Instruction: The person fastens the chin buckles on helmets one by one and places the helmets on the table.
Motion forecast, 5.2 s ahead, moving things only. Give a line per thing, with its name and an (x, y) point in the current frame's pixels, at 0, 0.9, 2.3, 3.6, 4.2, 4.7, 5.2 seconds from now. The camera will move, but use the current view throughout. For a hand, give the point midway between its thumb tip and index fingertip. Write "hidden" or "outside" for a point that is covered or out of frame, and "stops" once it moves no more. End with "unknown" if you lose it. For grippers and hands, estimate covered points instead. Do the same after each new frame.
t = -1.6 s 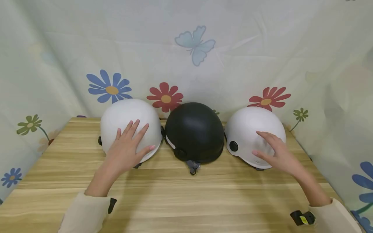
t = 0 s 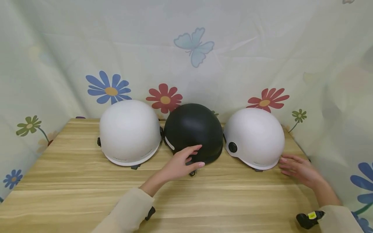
left hand: (198, 154) (217, 153) (233, 150) (232, 151) (229, 152) stops
right hand: (276, 157) (276, 158) (275, 158) (275, 157) (279, 153) (282, 146) (284, 140)

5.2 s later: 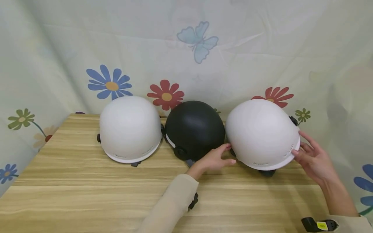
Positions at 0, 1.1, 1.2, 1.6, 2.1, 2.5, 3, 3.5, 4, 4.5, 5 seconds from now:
white helmet with red chin buckle: (263, 135) (257, 138) (257, 138) (257, 138) (254, 138) (253, 138) (257, 138) (261, 138) stops
left hand: (229, 151) (232, 143) (233, 143) (235, 143) (230, 145) (230, 146) (232, 146) (232, 142) (233, 142) (232, 145) (232, 146)
right hand: (288, 140) (273, 137) (273, 139) (272, 143) (265, 147) (260, 151) (255, 157) (251, 159) stops

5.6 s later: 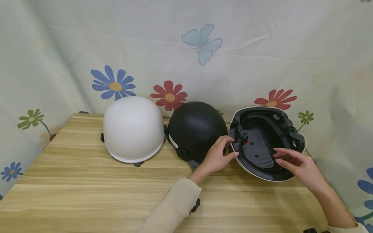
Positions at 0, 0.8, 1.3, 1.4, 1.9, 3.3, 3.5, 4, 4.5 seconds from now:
right hand: (269, 153) (294, 136) (294, 132) (293, 131) (290, 130) (297, 129) (297, 130) (300, 136) (301, 142)

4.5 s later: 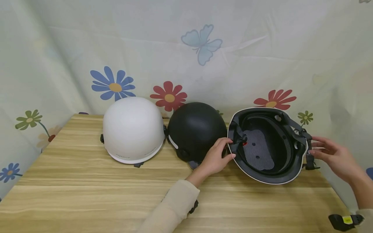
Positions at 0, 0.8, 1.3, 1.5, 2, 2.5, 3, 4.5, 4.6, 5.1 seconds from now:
left hand: (229, 147) (229, 147) (229, 147) (230, 147) (230, 147) (229, 147) (231, 148) (235, 153) stops
right hand: (302, 142) (313, 141) (299, 149) (291, 151) (280, 156) (279, 159) (276, 158) (272, 160) stops

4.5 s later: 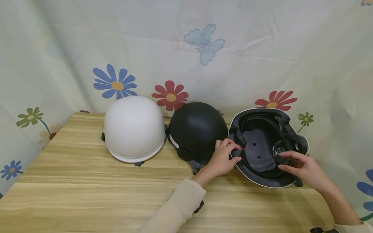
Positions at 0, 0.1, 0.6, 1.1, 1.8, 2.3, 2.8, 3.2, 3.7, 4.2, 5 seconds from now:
left hand: (236, 153) (236, 153) (234, 153) (232, 150) (231, 146) (229, 148) (230, 140) (233, 143) (232, 144) (235, 144) (242, 144)
right hand: (272, 161) (272, 161) (273, 160) (273, 159) (273, 158) (273, 158) (273, 157) (273, 155) (266, 151) (263, 148) (255, 147)

